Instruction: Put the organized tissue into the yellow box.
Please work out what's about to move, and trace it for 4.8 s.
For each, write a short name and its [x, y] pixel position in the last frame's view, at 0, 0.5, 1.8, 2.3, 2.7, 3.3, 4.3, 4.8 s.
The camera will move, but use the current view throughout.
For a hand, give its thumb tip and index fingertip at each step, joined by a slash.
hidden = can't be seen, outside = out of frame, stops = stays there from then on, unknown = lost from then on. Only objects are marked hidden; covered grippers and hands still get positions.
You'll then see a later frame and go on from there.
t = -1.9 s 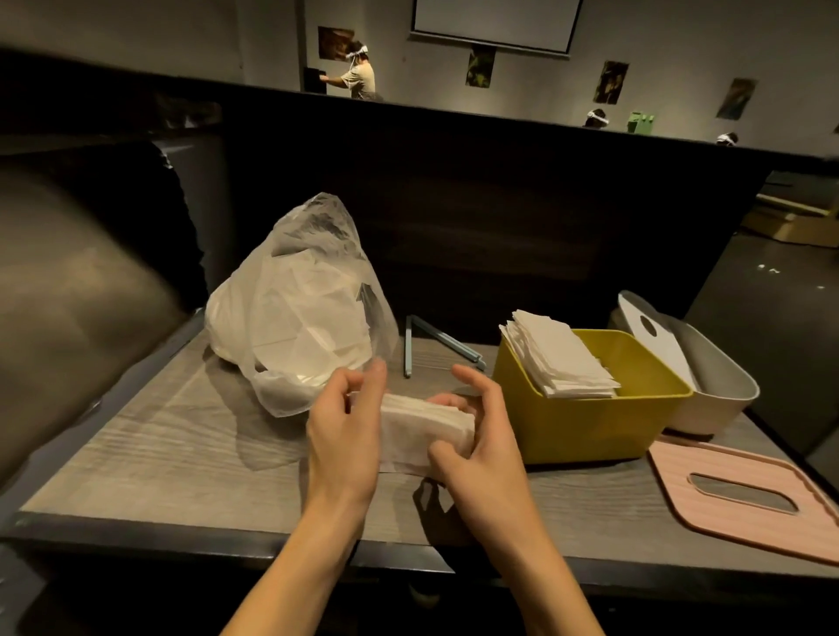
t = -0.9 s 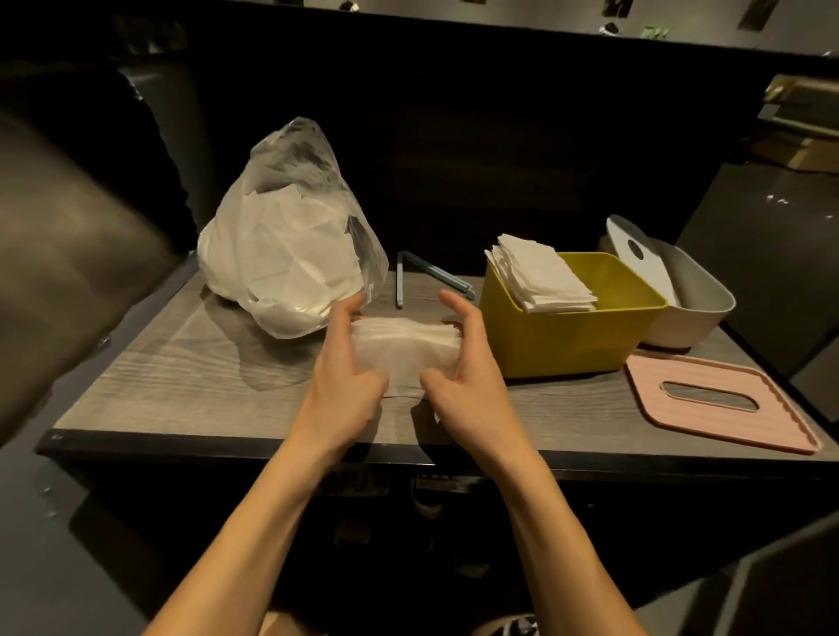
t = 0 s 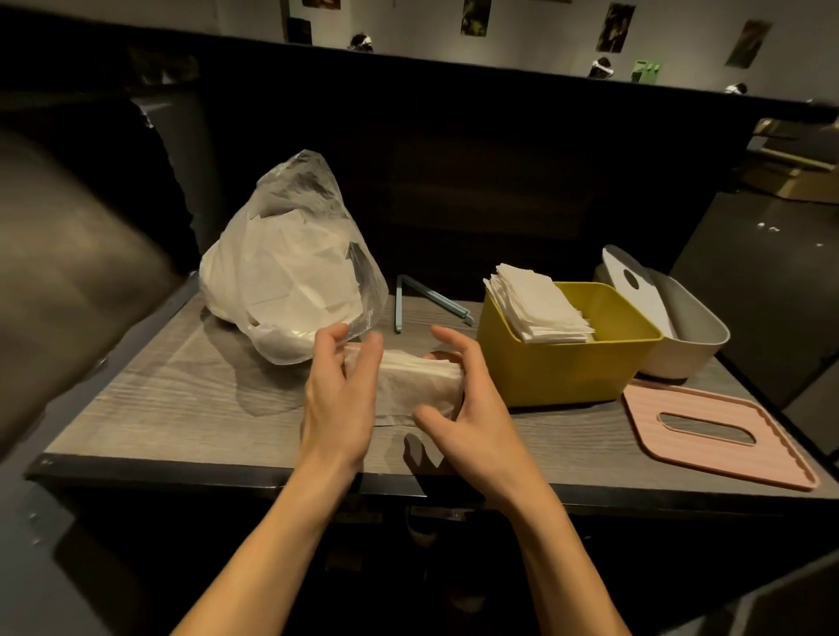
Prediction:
stack of white tissues: [412, 387] [409, 389] [618, 294] [597, 322] [600, 325] [590, 333] stops
left hand: [375, 330]/[361, 322] [361, 331]/[382, 333] [589, 255]/[588, 225] [572, 296]/[578, 248] [599, 269]/[593, 253] [585, 308]/[569, 320] [411, 303]/[419, 310] [334, 359]/[345, 371]
right hand: [419, 409]/[430, 328] [431, 402]/[437, 327] [640, 291]/[635, 286] [598, 328]/[593, 314] [625, 314]/[606, 303] [627, 346]/[597, 334] [394, 284]/[385, 290] [299, 301]/[309, 244]

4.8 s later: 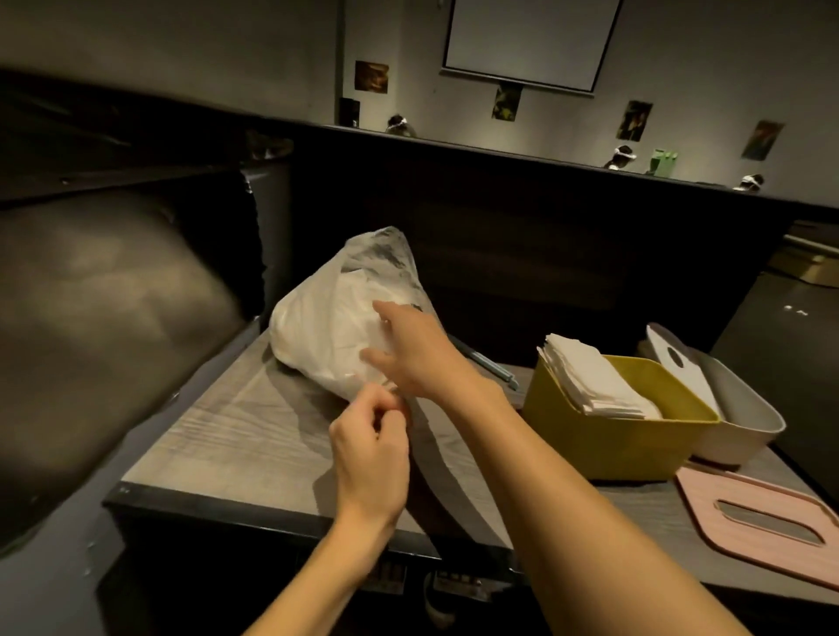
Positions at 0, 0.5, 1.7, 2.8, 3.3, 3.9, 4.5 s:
stack of white tissues: hidden hidden [429, 410] [424, 433] [428, 444] [433, 424] [448, 411]
left hand: [398, 412]/[409, 424] [444, 406]/[457, 413] [418, 364]/[455, 382] [433, 395]/[463, 397] [422, 387]/[443, 387] [435, 388]/[461, 397] [409, 360]/[455, 379]
right hand: [362, 352]/[375, 300] [347, 353]/[353, 326] [469, 420]/[454, 415] [421, 373]/[413, 343] [376, 347]/[360, 337] [430, 306]/[447, 276] [473, 395]/[489, 359]

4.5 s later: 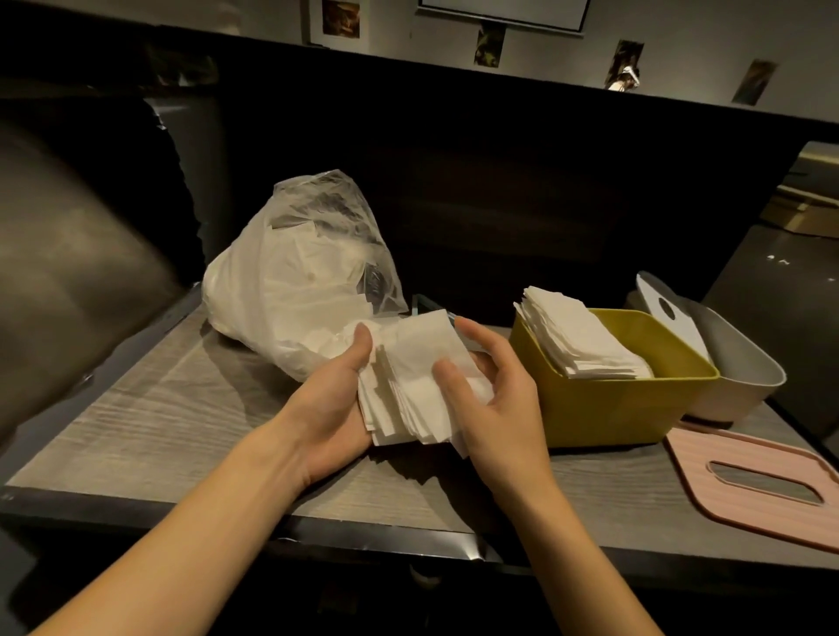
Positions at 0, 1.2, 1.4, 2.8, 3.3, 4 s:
stack of white tissues: [413, 380] [393, 377] [391, 370] [421, 393] [419, 392] [430, 427]
left hand: [366, 324]/[423, 344] [398, 327]/[429, 338] [388, 331]/[424, 338] [389, 412]/[399, 327] [398, 397]/[391, 334] [413, 370]/[387, 397]
right hand: [440, 361]/[458, 318] [428, 364]/[424, 374] [417, 373]/[436, 353] [448, 404]/[468, 323] [438, 405]/[461, 327] [463, 411]/[487, 392]

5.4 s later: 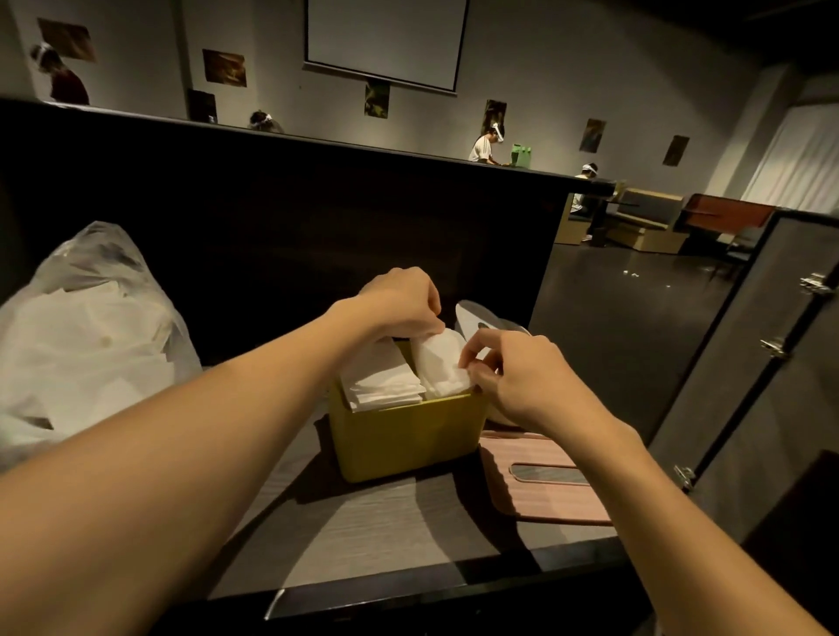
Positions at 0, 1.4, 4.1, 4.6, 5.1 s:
stack of white tissues: [442, 362] [435, 385] [442, 380] stops
loose bunch of white tissues: hidden hidden hidden [115, 387] [169, 374]
left hand: [443, 322]/[437, 314] [456, 355]/[457, 359] unknown
right hand: [465, 362]/[455, 360] [467, 396]/[434, 379] [104, 441]/[118, 356] [112, 392]/[130, 389] [182, 374]/[181, 371]

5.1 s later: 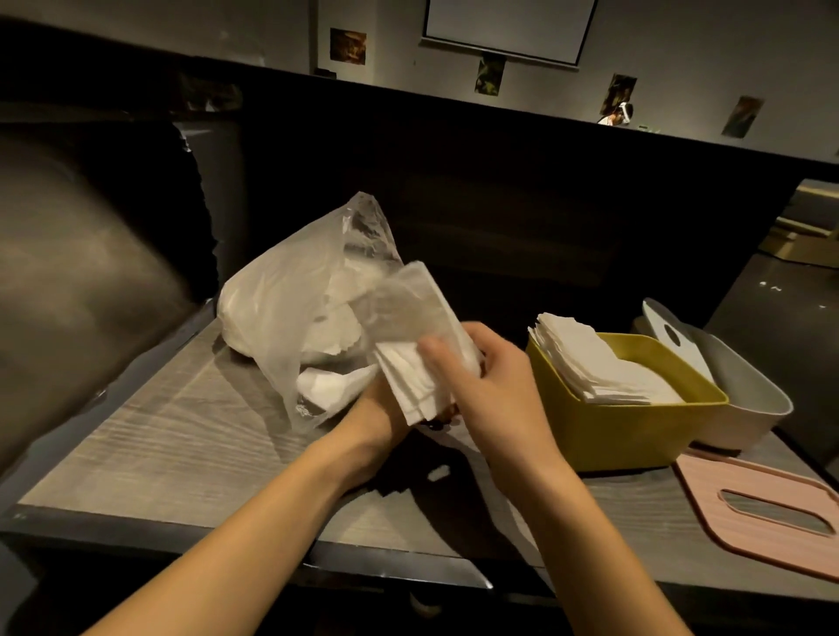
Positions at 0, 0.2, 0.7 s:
loose bunch of white tissues: [414, 338] [449, 370] [430, 385]
left hand: [435, 395]/[454, 403] [383, 322]/[455, 350] [437, 355]/[458, 357]
right hand: [428, 340]/[423, 336] [464, 373]/[462, 373] [444, 399]/[443, 393]

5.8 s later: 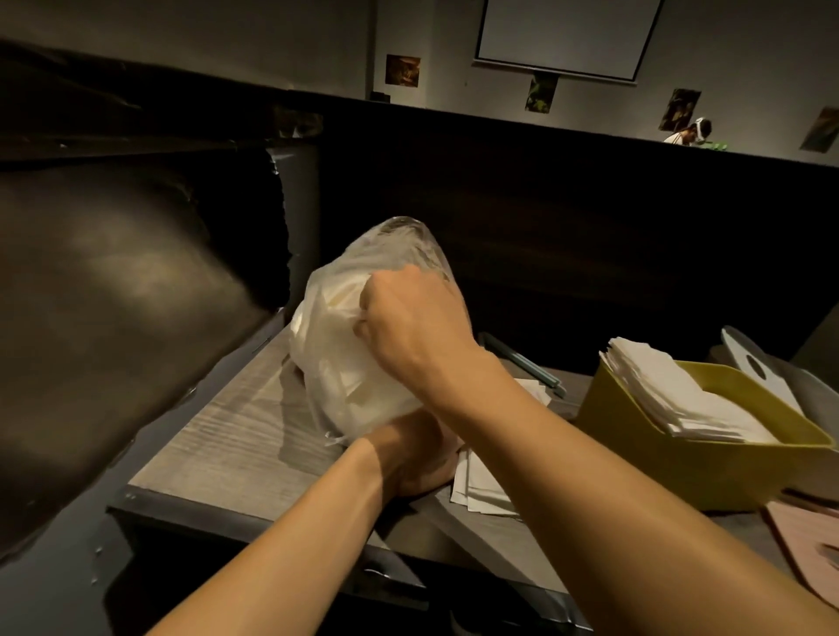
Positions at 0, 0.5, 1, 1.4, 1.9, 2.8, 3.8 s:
loose bunch of white tissues: hidden hidden [458, 399] [482, 407] [476, 401] [482, 418] [474, 424]
right hand: [379, 310]/[390, 327] [368, 317]/[378, 318] [501, 344]/[485, 331] [525, 378]/[509, 374] [515, 388]/[528, 359] [532, 361]/[522, 341] [479, 395]/[505, 324]

